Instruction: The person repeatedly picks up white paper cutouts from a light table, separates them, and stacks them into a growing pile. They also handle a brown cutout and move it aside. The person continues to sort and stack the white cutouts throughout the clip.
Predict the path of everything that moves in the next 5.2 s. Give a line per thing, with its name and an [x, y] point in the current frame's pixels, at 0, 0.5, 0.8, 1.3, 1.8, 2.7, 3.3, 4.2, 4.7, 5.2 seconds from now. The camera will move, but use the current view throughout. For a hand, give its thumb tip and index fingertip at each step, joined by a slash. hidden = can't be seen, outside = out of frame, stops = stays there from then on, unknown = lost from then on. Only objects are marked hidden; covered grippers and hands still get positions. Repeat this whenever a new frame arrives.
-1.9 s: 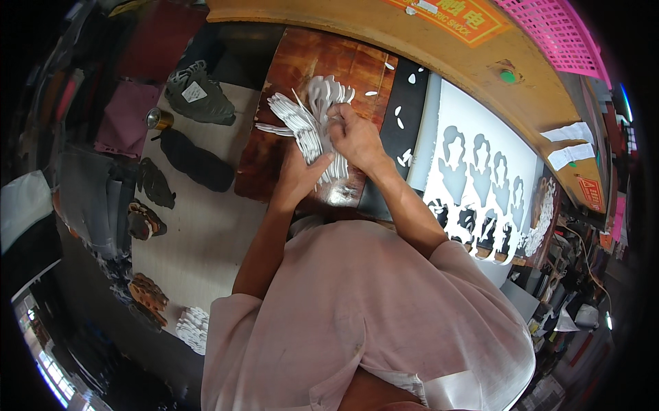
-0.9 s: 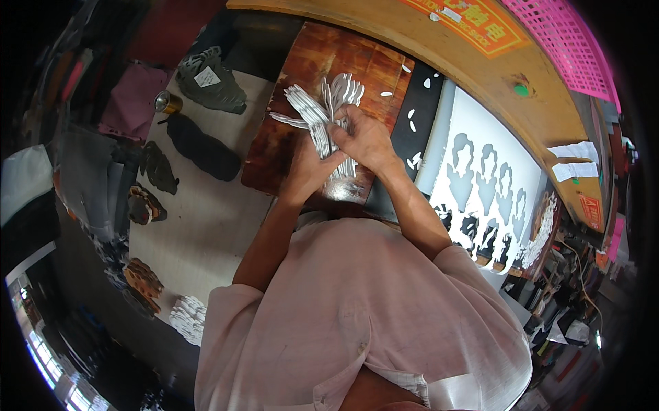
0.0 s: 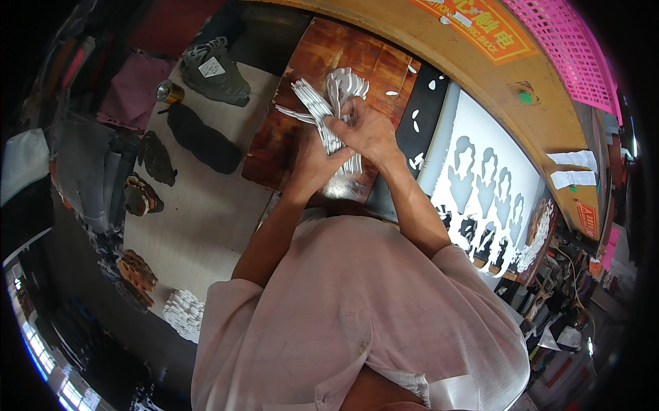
thick stack of white cutouts: [340, 111] [341, 111] [344, 117] [357, 122] [389, 152] [297, 256] [186, 318] [192, 314] [183, 319] [186, 318]
thin stack of white cutouts: [302, 117] [302, 117] [307, 121] [292, 96] [305, 135] [305, 135] [305, 135] [305, 135] [305, 135] [307, 128]
left hand: [350, 149]/[337, 119] [353, 150]/[340, 118] [332, 139]/[326, 125] [307, 135]/[283, 103] [360, 180]/[346, 145] [296, 272]/[282, 254] [193, 340]/[181, 331] [215, 329]/[191, 341] [207, 309]/[185, 320] [297, 137]/[262, 131]
right hand: [328, 121]/[349, 117] [329, 125]/[347, 116] [346, 123]/[358, 111] [359, 130]/[371, 108] [404, 171]/[428, 107] [286, 243]/[282, 235] [173, 326]/[176, 317] [253, 299]/[252, 296] [348, 261]/[342, 254] [393, 243]/[388, 235]

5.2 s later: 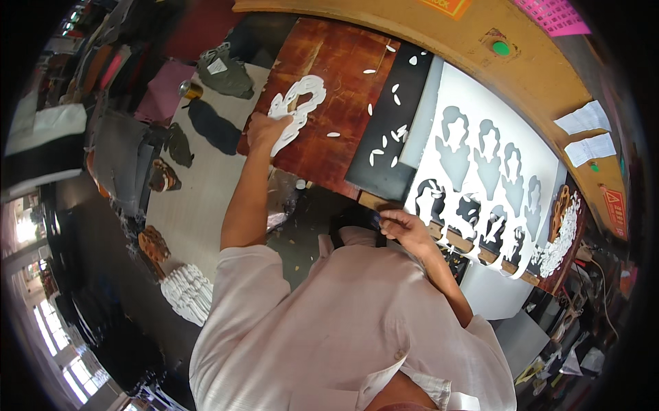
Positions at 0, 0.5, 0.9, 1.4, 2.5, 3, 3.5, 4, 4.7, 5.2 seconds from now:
thin stack of white cutouts: [293, 109] [303, 99] [316, 100] [369, 144] [305, 92] [295, 106] stops
large white sheet with cut holes: [489, 159] [489, 159] [489, 159] [489, 159] [489, 159] [489, 159] [476, 182] [475, 175] [476, 167] [471, 187]
brown cutting die: [559, 211] [559, 211] [559, 211] [559, 211] [559, 211] [559, 211] [559, 211] [559, 211] [542, 189] [461, 108]
sliding wooden press table with cutting mat: [463, 144] [463, 144] [463, 144] [463, 144] [463, 144] [463, 144] [463, 144] [463, 144] [463, 144] [468, 166]
left hand: [291, 120]/[263, 118] [283, 105]/[291, 114] [294, 108]/[306, 111] [349, 145]/[354, 152] [298, 105]/[285, 100] [391, 153]/[373, 134] [383, 204]/[379, 210] [382, 178]/[373, 179] [411, 167]/[407, 160] [404, 184]/[408, 180]
right hand: [382, 223]/[379, 215] [375, 197]/[373, 191] [384, 205]/[380, 198] [385, 140]/[369, 148] [424, 169]/[418, 168] [524, 251]/[524, 247] [514, 274]/[510, 279] [536, 247]/[537, 245] [530, 198]/[534, 193] [438, 128]/[452, 120]

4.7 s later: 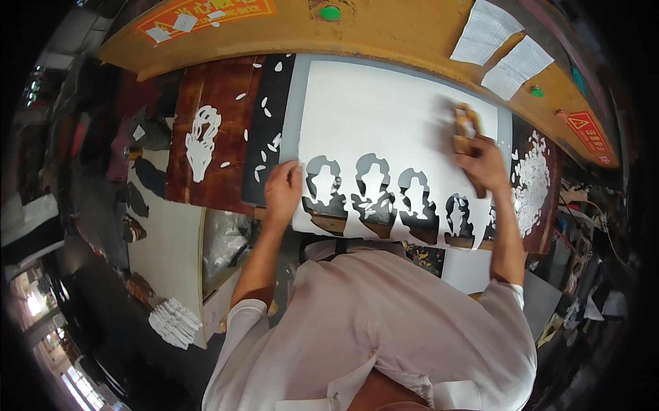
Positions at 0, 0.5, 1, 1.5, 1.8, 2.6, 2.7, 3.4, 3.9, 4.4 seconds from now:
large white sheet with cut holes: [391, 144] [399, 155] stops
brown cutting die: [468, 142] [328, 93] [331, 110] [331, 110] [331, 110] [331, 110] [331, 110] [388, 86] [377, 99] hidden
sliding wooden press table with cutting mat: [371, 142] [382, 147] [375, 159] [386, 177] [384, 179] [376, 151] [375, 142] [373, 135] [379, 145] [393, 177]
left hand: [297, 170]/[295, 164] [296, 188]/[299, 183] [296, 193]/[298, 190] [290, 180]/[284, 186] [287, 183]/[283, 190] [307, 163]/[304, 170] [321, 153]/[315, 159] [332, 155]/[327, 159] [330, 151]/[326, 154] [339, 189]/[332, 189]
right hand: [457, 157]/[465, 149] [316, 122]/[333, 107] [395, 172]/[402, 163] [510, 195]/[514, 189] [390, 206]/[395, 204] [374, 168]/[388, 171] [350, 141]/[368, 124] [381, 119]/[394, 94] [377, 131]/[392, 109] [523, 189]/[534, 180]

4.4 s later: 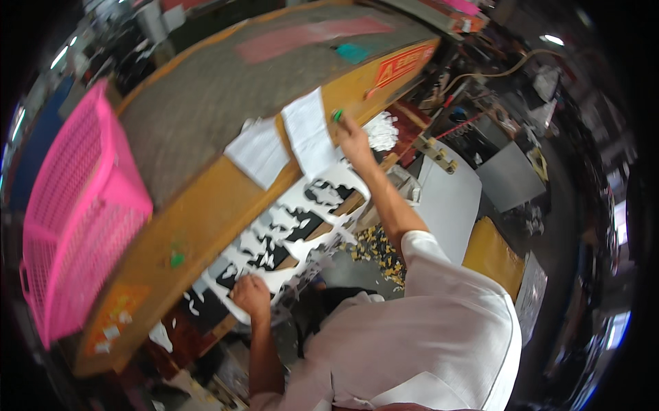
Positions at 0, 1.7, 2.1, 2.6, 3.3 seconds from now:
brown cutting die: hidden [232, 163] [244, 179] [251, 188] hidden
sliding wooden press table with cutting mat: [276, 231] [242, 219] [242, 219] [257, 225] [281, 246]
left hand: [254, 275]/[252, 280] [240, 237]/[241, 244] [244, 238]/[242, 244] [238, 238]/[238, 245] [282, 261]/[280, 269]
right hand: [338, 131]/[338, 119] [241, 174]/[234, 163] [257, 204]/[250, 187] [268, 210]/[262, 191] [323, 227]/[319, 220]

